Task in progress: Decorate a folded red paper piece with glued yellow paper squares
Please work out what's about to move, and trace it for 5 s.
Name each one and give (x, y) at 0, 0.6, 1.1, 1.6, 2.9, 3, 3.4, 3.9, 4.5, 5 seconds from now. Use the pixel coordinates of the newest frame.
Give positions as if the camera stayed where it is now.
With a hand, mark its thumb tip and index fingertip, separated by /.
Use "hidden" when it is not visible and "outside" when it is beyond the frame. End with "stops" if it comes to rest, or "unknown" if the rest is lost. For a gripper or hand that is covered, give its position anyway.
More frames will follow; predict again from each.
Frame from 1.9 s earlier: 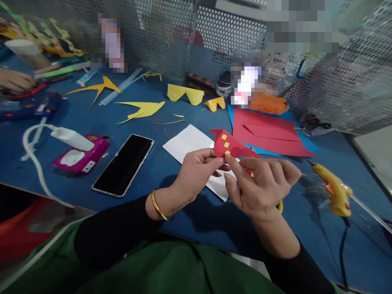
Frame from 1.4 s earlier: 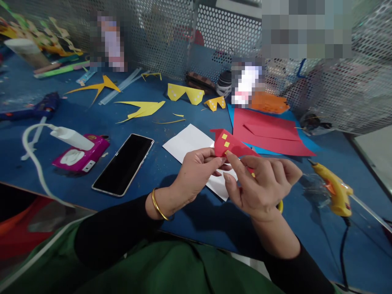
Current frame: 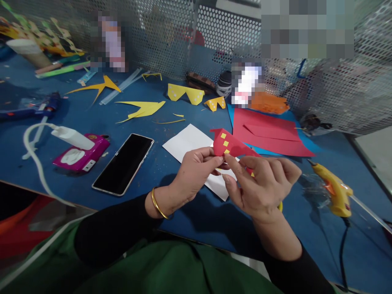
red paper glasses cutout with yellow squares: (236, 148) (241, 148) (241, 142) (249, 143) (246, 142) (247, 142) (249, 139) (248, 139) (240, 144) (238, 145)
left hand: (228, 158)/(229, 158) (226, 154)/(227, 154) (228, 150)/(228, 148) (247, 144)/(239, 146) (230, 135)/(233, 145) (227, 134)/(229, 144) (204, 129)/(207, 152) (216, 129)/(217, 142) (234, 136)/(229, 148) (231, 138)/(227, 143)
right hand: (224, 174)/(224, 157) (265, 153)/(266, 138) (242, 136)/(237, 131) (251, 139)/(243, 135) (248, 139)/(242, 133) (249, 138)/(243, 132) (255, 136)/(248, 129) (252, 136)/(246, 129) (241, 142)/(236, 135) (238, 143)/(232, 137)

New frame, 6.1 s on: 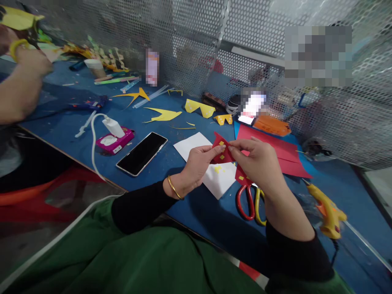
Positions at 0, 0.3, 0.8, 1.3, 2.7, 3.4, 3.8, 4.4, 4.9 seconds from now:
red paper glasses cutout with yellow squares: (229, 152) (231, 153) (222, 149) (220, 149) (229, 151) (229, 152) (228, 153) (231, 151) (230, 146)
left hand: (228, 145)/(226, 151) (227, 144)/(226, 150) (221, 141)/(222, 148) (219, 141)/(219, 150) (224, 141)/(223, 151) (224, 142)/(221, 150) (222, 139)/(220, 148) (228, 146)/(226, 153) (219, 138)/(217, 144)
right hand: (231, 148)/(225, 147) (236, 144)/(229, 142) (226, 145)/(223, 147) (226, 144)/(224, 148) (230, 146)/(228, 139) (230, 148)/(228, 140) (231, 149)/(227, 141) (232, 147)/(230, 139) (281, 126)/(277, 134)

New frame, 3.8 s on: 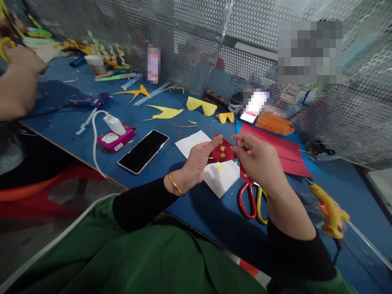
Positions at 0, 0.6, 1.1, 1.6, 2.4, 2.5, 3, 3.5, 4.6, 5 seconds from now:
red paper glasses cutout with yellow squares: (231, 151) (234, 149) (233, 144) (227, 136) (232, 139) (232, 140) (221, 140) (220, 140) (223, 144) (224, 146)
left hand: (225, 137)/(222, 146) (230, 144)/(228, 151) (221, 136)/(220, 142) (215, 130)/(213, 136) (220, 135)/(217, 141) (221, 135)/(218, 142) (231, 147)/(225, 151) (229, 147)/(222, 150) (239, 153)/(229, 154) (237, 156)/(228, 158)
right hand: (233, 147)/(230, 139) (235, 145)/(233, 137) (286, 124)/(281, 132) (266, 140)/(264, 141) (245, 152)/(255, 147) (247, 153)/(255, 148) (245, 151)/(246, 149) (228, 160)/(226, 165) (242, 154)/(251, 149) (264, 152)/(271, 144)

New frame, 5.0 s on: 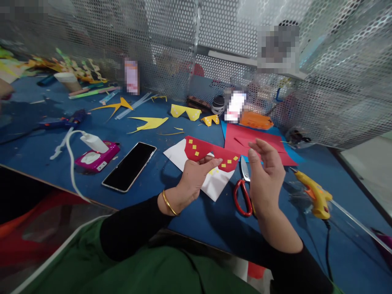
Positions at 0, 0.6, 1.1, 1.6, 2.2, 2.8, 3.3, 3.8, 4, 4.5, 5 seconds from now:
red paper glasses cutout with yellow squares: (211, 150) (236, 147) (238, 145) (229, 150) (236, 146) (232, 148) (214, 151) (212, 147) stops
left hand: (225, 159)/(217, 161) (229, 168)/(227, 165) (208, 142)/(209, 164) (219, 152)/(213, 157) (220, 157)/(217, 160) (232, 161)/(224, 174) (227, 159)/(225, 166) (225, 156)/(222, 165) stops
right hand: (249, 150)/(254, 142) (251, 150)/(250, 148) (253, 150)/(253, 148) (244, 154)/(242, 154) (252, 152)/(250, 150) (247, 153)/(245, 151) (243, 154)/(244, 149) (226, 165)/(225, 167) (226, 165)/(226, 169) (225, 166)/(224, 170) (243, 157)/(240, 154)

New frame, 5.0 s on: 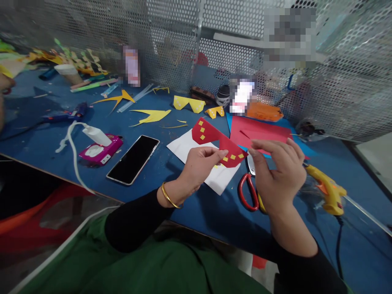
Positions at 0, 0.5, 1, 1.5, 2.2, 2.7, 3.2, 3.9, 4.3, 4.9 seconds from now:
red paper glasses cutout with yellow squares: (219, 140) (227, 145) (236, 142) (231, 137) (192, 112) stops
left hand: (232, 150)/(227, 160) (237, 157)/(232, 167) (221, 140)/(217, 150) (217, 137)/(214, 142) (225, 156)/(226, 158) (223, 155)/(224, 154) (230, 143)/(229, 152) (253, 134)/(250, 129) (254, 133)/(249, 127) (233, 136)/(234, 136)
right hand: (251, 149)/(248, 146) (242, 152)/(243, 149) (251, 148)/(250, 146) (241, 135)/(241, 145) (200, 106)/(199, 111) (216, 98)/(212, 102) (261, 168)/(261, 174) (250, 176)/(252, 176) (247, 180)/(252, 178) (251, 186)/(256, 182)

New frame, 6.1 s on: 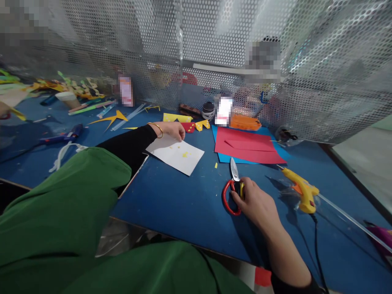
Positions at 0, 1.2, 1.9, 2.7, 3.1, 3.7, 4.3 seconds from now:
white paper sheet: (176, 153) (168, 148) stops
triangular red paper piece: (248, 145) hidden (220, 133) (233, 143) (225, 144) (230, 140) (240, 135)
right hand: (234, 190)/(239, 186) (232, 189)/(238, 185) (248, 175)/(248, 176) (241, 147)/(242, 144) (240, 146)/(240, 147) (242, 146)/(243, 150) (241, 146)/(249, 156)

